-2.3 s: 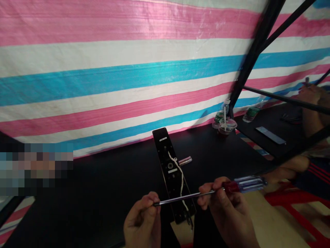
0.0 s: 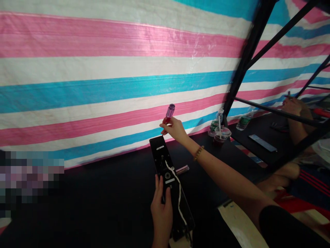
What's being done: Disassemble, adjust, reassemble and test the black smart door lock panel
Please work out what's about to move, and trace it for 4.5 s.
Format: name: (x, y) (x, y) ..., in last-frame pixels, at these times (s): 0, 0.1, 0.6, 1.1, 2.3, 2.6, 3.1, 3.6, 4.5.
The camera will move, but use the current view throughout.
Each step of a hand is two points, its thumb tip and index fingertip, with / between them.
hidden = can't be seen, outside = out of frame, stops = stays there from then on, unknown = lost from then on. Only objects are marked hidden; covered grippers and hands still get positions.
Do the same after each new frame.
screwdriver with purple and red handle: (167, 122) (165, 122) (164, 123) (166, 122) (200, 137) (223, 183) (224, 206) (230, 202) (224, 196)
left hand: (167, 188)/(162, 176) (167, 188)/(162, 176) (167, 188)/(162, 176) (167, 188)/(162, 176) (146, 194)/(143, 185) (141, 196)/(141, 195) (167, 208)/(163, 203) (174, 222)/(175, 224) (174, 218)/(172, 206)
right hand: (160, 125)/(162, 123) (160, 126)/(161, 124) (159, 127)/(160, 127) (160, 126)/(162, 126) (190, 134)/(188, 135) (214, 179)/(216, 179) (218, 202)/(221, 206) (219, 203)/(220, 205) (222, 191)/(220, 197)

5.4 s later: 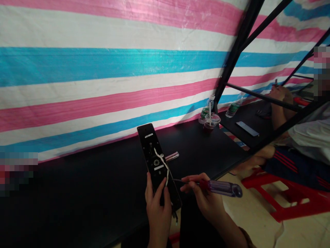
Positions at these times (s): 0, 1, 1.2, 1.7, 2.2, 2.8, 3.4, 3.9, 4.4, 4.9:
screwdriver with purple and red handle: (203, 185) (210, 176) (215, 183) (219, 200) (205, 189) (194, 183) (190, 176) (193, 176) (195, 177) (193, 183)
left hand: (166, 189)/(166, 179) (164, 191)/(167, 187) (163, 193)/(167, 190) (168, 202)/(173, 198) (164, 190)/(163, 176) (162, 190)/(162, 177) (162, 189)/(156, 175) unknown
right hand: (190, 182)/(186, 182) (206, 171)/(204, 176) (206, 182)/(204, 186) (200, 200)/(198, 200) (190, 187)/(187, 187) (181, 183)/(178, 183) (180, 180)/(177, 180) (182, 178)/(177, 179) (183, 180)/(178, 179) (180, 184)/(177, 185)

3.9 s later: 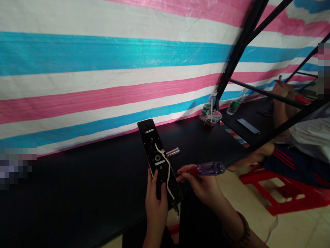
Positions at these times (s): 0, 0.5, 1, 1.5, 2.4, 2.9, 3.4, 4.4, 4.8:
screwdriver with purple and red handle: (195, 171) (197, 172) (194, 178) (190, 171) (189, 144) stops
right hand: (183, 173)/(178, 174) (185, 175)/(180, 174) (182, 179)/(179, 180) (178, 173)/(179, 180) (181, 142)/(181, 142) (153, 133)/(152, 130) stops

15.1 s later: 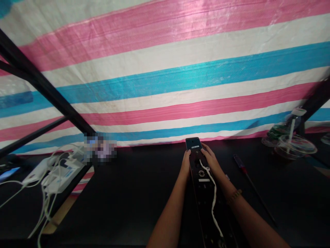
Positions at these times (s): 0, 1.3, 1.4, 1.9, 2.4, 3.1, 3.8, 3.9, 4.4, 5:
left hand: (190, 149)/(193, 149) (193, 150)/(193, 147) (193, 150)/(193, 147) (194, 151)/(194, 146) (194, 151)/(194, 147) (192, 150)/(193, 151) (191, 149)/(187, 145) stops

